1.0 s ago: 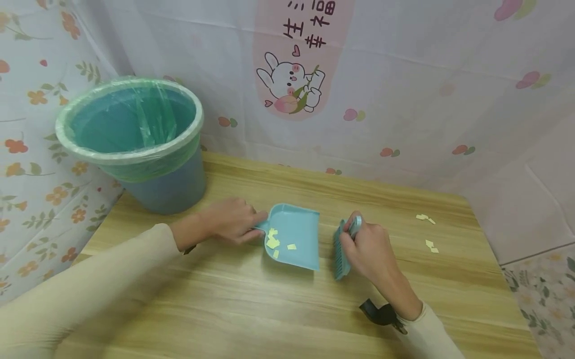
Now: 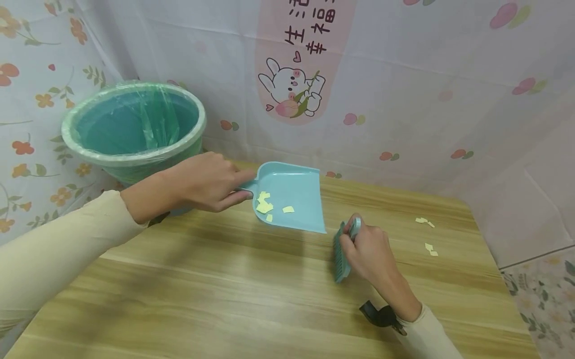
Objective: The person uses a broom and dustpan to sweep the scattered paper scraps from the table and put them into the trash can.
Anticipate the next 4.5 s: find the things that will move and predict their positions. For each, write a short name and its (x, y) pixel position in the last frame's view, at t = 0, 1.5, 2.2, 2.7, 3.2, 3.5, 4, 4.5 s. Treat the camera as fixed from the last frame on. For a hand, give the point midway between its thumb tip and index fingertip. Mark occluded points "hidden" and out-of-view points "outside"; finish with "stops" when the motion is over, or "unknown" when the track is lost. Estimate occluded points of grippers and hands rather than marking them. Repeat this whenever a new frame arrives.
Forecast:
light blue dustpan: (289, 196) (164, 113) (131, 112) (140, 119) (140, 116) (137, 111) (133, 104) (149, 105)
bunch of yellow paper scraps: (266, 206) (150, 129) (115, 132) (131, 146) hidden hidden hidden hidden
left hand: (248, 192) (111, 125) (81, 121) (84, 122) (85, 112) (79, 120) (73, 126) (88, 124)

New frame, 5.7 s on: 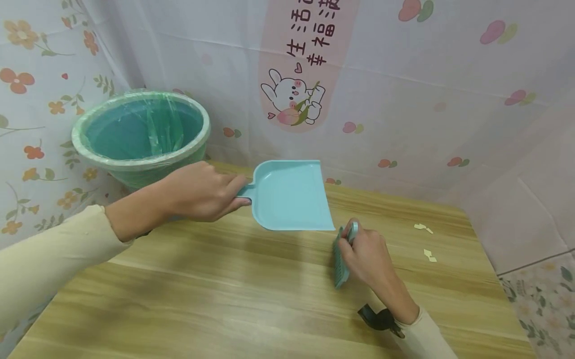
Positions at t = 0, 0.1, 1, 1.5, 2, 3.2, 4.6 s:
light blue dustpan: (290, 195) (296, 202) (307, 242) (305, 249) (303, 253) stops
light blue hand brush: (341, 255) (342, 255) (343, 256) (343, 255) (344, 255) (401, 248) (404, 240)
left hand: (246, 197) (252, 204) (273, 236) (276, 243) stops
right hand: (350, 240) (349, 239) (353, 241) (353, 241) (354, 241) (414, 236) (410, 242)

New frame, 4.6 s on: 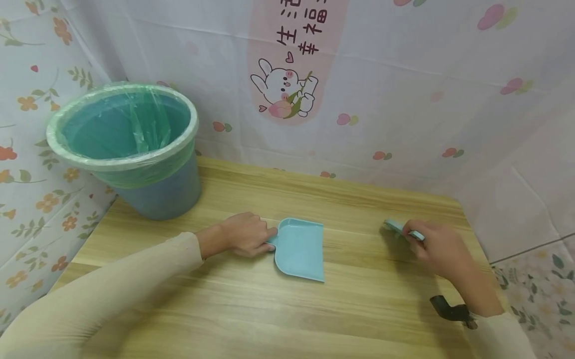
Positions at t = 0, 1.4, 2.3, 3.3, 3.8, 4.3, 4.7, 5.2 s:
light blue hand brush: (400, 233) (368, 231) (384, 242) (340, 245) (321, 239) (339, 232) (343, 243) (342, 243)
bunch of yellow paper scraps: hidden (361, 238) (347, 254) (334, 256) (316, 250) (285, 244) stops
right hand: (406, 236) (375, 236) (383, 244) (340, 235) (327, 222) (348, 219) (352, 228) (349, 227)

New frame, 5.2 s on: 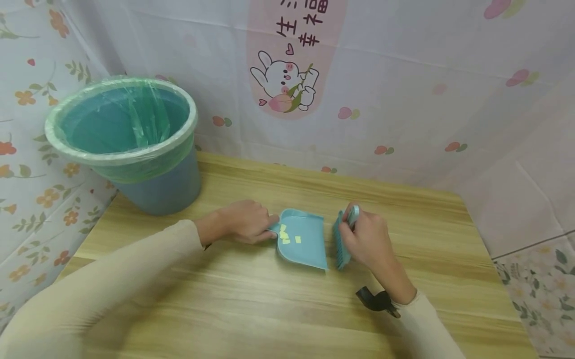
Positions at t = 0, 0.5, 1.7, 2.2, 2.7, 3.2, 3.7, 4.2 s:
light blue dustpan: (302, 239) (302, 222) (254, 155) (203, 116) (155, 111) (123, 113) (114, 109) (119, 102)
bunch of yellow paper scraps: (287, 235) (285, 219) (233, 161) (183, 128) (136, 123) (105, 126) (97, 123) (124, 139)
left hand: (274, 232) (271, 217) (209, 158) (153, 129) (99, 124) (69, 124) (62, 112) (50, 95)

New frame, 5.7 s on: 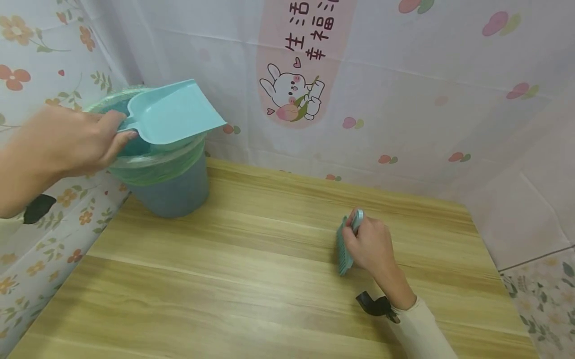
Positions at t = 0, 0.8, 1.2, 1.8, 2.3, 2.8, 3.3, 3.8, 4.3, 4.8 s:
light blue dustpan: (174, 114) (269, 183) (291, 214) (304, 242) stops
left hand: (116, 135) (222, 188) (249, 214) (271, 236) (277, 241) (281, 239) (282, 237) (282, 238) (278, 234) (271, 231)

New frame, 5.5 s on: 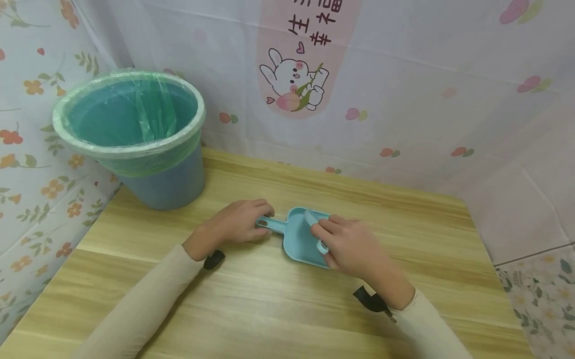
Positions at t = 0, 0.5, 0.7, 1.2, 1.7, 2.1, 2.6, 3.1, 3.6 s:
light blue hand brush: (314, 227) (297, 229) (298, 230) (305, 233) (309, 232) (309, 231) (309, 232) (309, 233) hidden
right hand: (328, 238) (301, 245) (299, 248) (300, 255) (307, 257) stops

